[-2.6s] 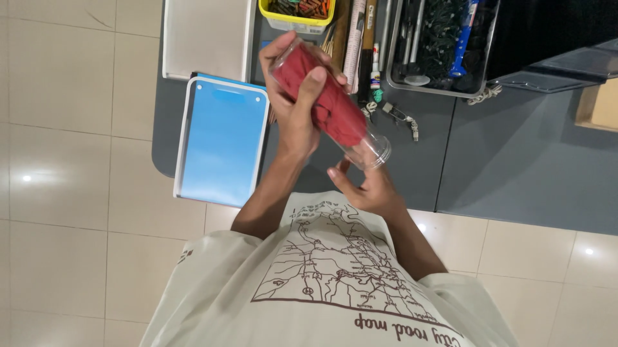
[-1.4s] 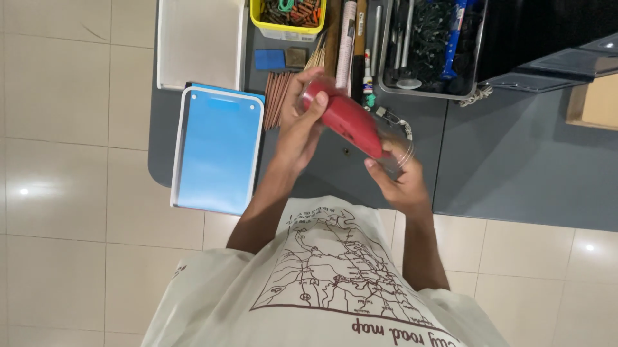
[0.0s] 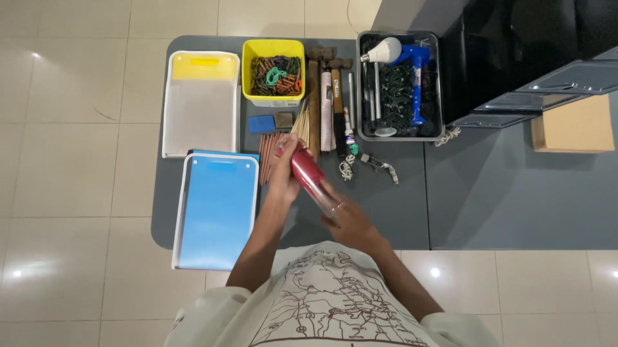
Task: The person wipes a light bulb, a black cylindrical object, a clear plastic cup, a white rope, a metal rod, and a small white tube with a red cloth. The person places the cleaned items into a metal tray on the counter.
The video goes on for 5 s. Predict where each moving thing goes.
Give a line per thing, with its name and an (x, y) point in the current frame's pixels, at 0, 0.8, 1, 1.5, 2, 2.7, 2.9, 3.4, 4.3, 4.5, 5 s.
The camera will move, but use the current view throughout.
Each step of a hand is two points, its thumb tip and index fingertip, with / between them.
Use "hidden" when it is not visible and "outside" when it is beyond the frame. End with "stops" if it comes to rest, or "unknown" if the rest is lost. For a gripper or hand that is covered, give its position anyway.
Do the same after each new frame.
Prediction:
clear plastic cup: (311, 177) (306, 165) (312, 166) (345, 145) (334, 154) (362, 185) (364, 188) (372, 172) (262, 177) (275, 173) (274, 157)
red cloth: (304, 168) (302, 162) (313, 166) (350, 143) (344, 154) (366, 158) (363, 153) (385, 172) (390, 160) (354, 165) (323, 148)
left hand: (293, 137)/(293, 138) (286, 131)/(284, 118) (288, 137)/(290, 117) (320, 109)/(314, 105) (293, 125)/(299, 129) (336, 133)/(352, 135) (333, 137)/(349, 136) (377, 136)/(380, 126) (212, 184)/(241, 165) (232, 182)/(255, 161) (229, 159)/(257, 146)
right hand: (323, 219)/(316, 189) (319, 219)/(319, 179) (357, 212)/(355, 210) (357, 187)/(361, 164) (360, 177)/(363, 169) (350, 167)/(357, 136) (346, 159)/(356, 124) (384, 144)/(371, 138) (404, 150)/(402, 141) (366, 169)/(365, 154) (331, 164)/(338, 141)

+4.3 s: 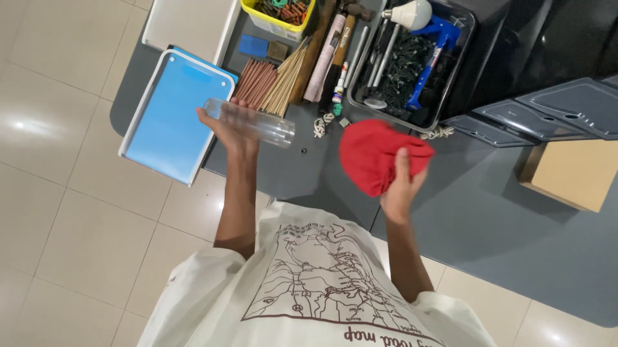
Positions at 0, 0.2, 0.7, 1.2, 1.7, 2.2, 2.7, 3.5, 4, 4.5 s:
clear plastic cup: (250, 122) (266, 124) (266, 106) (285, 141) (249, 86) (346, 143) (348, 145) (349, 146) (351, 146) (364, 143)
red cloth: (379, 156) (339, 146) (314, 117) (332, 141) (291, 161) (297, 161) stops
bunch of wooden skewers: (286, 81) (286, 81) (286, 81) (286, 81) (286, 81) (286, 81) (309, 69) (300, 92) (293, 101) (288, 110)
bunch of reddish-brown pencils: (254, 83) (254, 83) (254, 83) (254, 83) (254, 83) (254, 83) (271, 74) (267, 91) (261, 98) (261, 90)
left hand: (196, 110)/(234, 101) (219, 116)/(249, 103) (221, 90)/(256, 88) (307, 150)/(297, 122) (253, 99)/(233, 83) (287, 152)/(285, 131) (316, 94)/(320, 66) (302, 129)/(300, 107) (299, 132)/(289, 114) (303, 112)/(296, 87)
right hand: (399, 151)/(403, 141) (352, 155)/(358, 139) (318, 136)/(334, 116) (347, 121)/(343, 118) (289, 169)/(310, 143) (340, 148)/(362, 137) (339, 152)/(364, 141) (339, 153)/(362, 141) (342, 154)/(367, 142) (353, 153)/(387, 139)

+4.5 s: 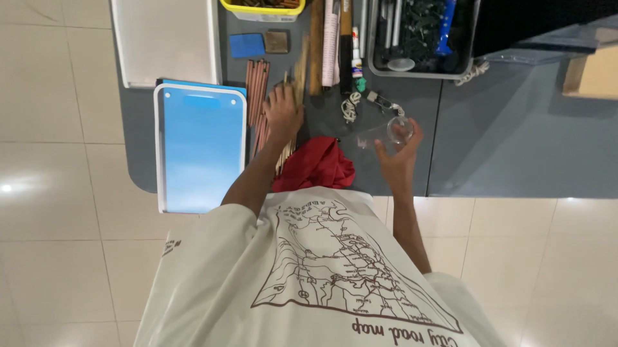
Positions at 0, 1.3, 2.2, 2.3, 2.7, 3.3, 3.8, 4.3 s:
clear plastic cup: (389, 133) (388, 124) (386, 118) stops
red cloth: (317, 166) (317, 166) (323, 173) (329, 175) (381, 187) (394, 183) (366, 180) (331, 173)
white rope bundle: (351, 106) (351, 106) (351, 106) (351, 106) (351, 106) (350, 104) (316, 127) hidden
left hand: (304, 108)/(289, 84) (282, 114)/(268, 94) (315, 175)/(314, 164) (324, 174)/(325, 165) (333, 114)/(336, 105) (346, 110)/(343, 93) (317, 135)/(314, 121) (325, 156)/(330, 150)
right hand: (376, 142)/(410, 119) (371, 132)/(401, 113) (325, 167)/(329, 148) (334, 165)/(334, 149) (383, 171)/(381, 163) (399, 168)/(396, 164) (370, 174)/(376, 160) (330, 153)/(334, 142)

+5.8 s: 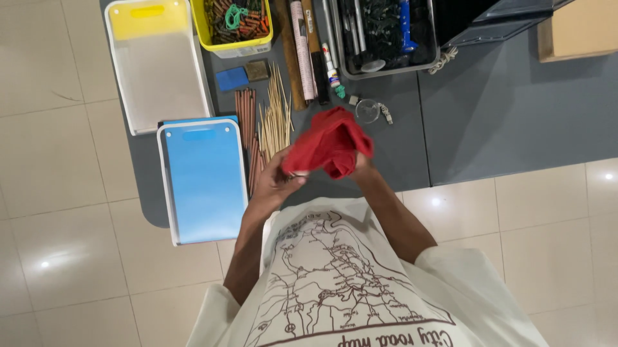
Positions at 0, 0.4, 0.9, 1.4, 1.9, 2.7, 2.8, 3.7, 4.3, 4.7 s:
red cloth: (328, 143) (302, 180) (336, 193) (360, 188) (384, 173) stops
white rope bundle: (299, 173) (294, 146) (292, 115) (334, 56) (351, 62) stops
white rope bundle: (443, 60) (443, 60) (443, 60) (443, 60) (443, 60) (425, 106) (419, 118) (288, 162) (272, 160) (275, 157)
left hand: (303, 179)/(300, 156) (305, 161)/(298, 143) (296, 125)/(287, 107) (342, 66)/(330, 64) (349, 77)/(342, 73) (339, 176)/(336, 172) (341, 178)/(337, 174) (291, 148)/(296, 154) (276, 143)/(280, 152) (266, 144)/(277, 144)
right hand: (345, 139)/(331, 124) (317, 175)/(314, 157) (355, 193)/(353, 184) (379, 189)/(381, 172) (427, 130)/(437, 110) (420, 114)/(425, 102) (416, 124)/(421, 112) (370, 150)/(358, 143) (377, 82)/(369, 72) (393, 100)/(399, 89)

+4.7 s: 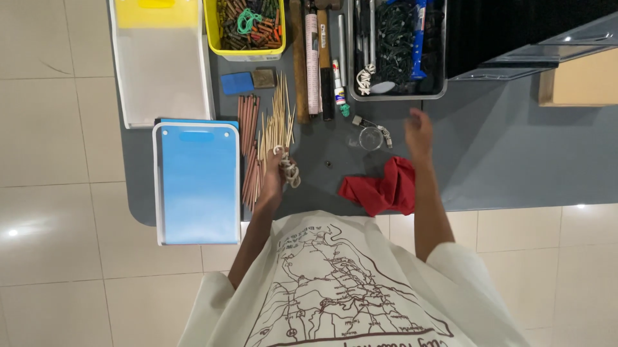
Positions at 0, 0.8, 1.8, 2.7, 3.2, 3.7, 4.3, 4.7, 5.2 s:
red cloth: (382, 189) (325, 183) (333, 161) (351, 174) (291, 168) (302, 201) (360, 182) (389, 183) (410, 171)
white rope bundle: (287, 168) (308, 169) (299, 161) (274, 151) (269, 152) (265, 154) (358, 146) (360, 139) (360, 58)
left hand: (276, 151)/(287, 152) (305, 153)/(313, 156) (292, 138)/(310, 148) (249, 130)/(284, 134) (280, 147)/(309, 137) (251, 132)/(272, 142) (347, 154)/(358, 140) (369, 130)/(371, 124) (363, 68)/(357, 48)
right hand: (403, 120)/(411, 110) (322, 179)/(327, 160) (343, 146)/(328, 138) (373, 154)/(338, 147) (284, 183)/(288, 148) (302, 203)/(297, 191) (365, 179)/(368, 163) (403, 173)/(398, 165) (427, 158)/(421, 153)

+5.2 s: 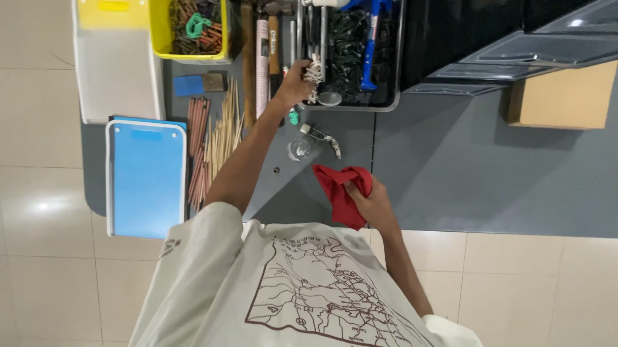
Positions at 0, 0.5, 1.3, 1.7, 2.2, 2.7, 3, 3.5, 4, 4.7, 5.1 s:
red cloth: (344, 192) (354, 187) (355, 186) (358, 187) (354, 198) (333, 187) (317, 217) (272, 234) (242, 216) (240, 213) (232, 218)
white rope bundle: (314, 72) (326, 93) (325, 66) (327, 80) (326, 95) stops
small white and metal piece: (335, 147) (335, 147) (335, 147) (335, 147) (335, 147) (339, 162) (314, 188) (271, 200) (245, 179) (244, 181) (233, 176)
small dark object: hidden hidden hidden hidden (261, 125) (275, 204) hidden hidden hidden hidden hidden
left hand: (313, 82)/(310, 62) (315, 98)/(321, 90) (323, 76)/(316, 70) (322, 79)/(314, 72) (269, 124)/(266, 123) (282, 203)/(283, 200) (296, 194)/(298, 190) (271, 192)/(285, 199) (239, 178)/(251, 179) (232, 184)/(248, 182) (232, 184)/(234, 179)
right hand: (346, 181)/(345, 175) (356, 176)/(357, 170) (357, 178)/(361, 170) (360, 179)/(364, 170) (351, 193)/(345, 170) (332, 186)/(337, 165) (317, 207)/(321, 187) (273, 236)/(263, 215) (242, 210)/(248, 187) (241, 197)/(245, 188) (227, 207)/(230, 189)

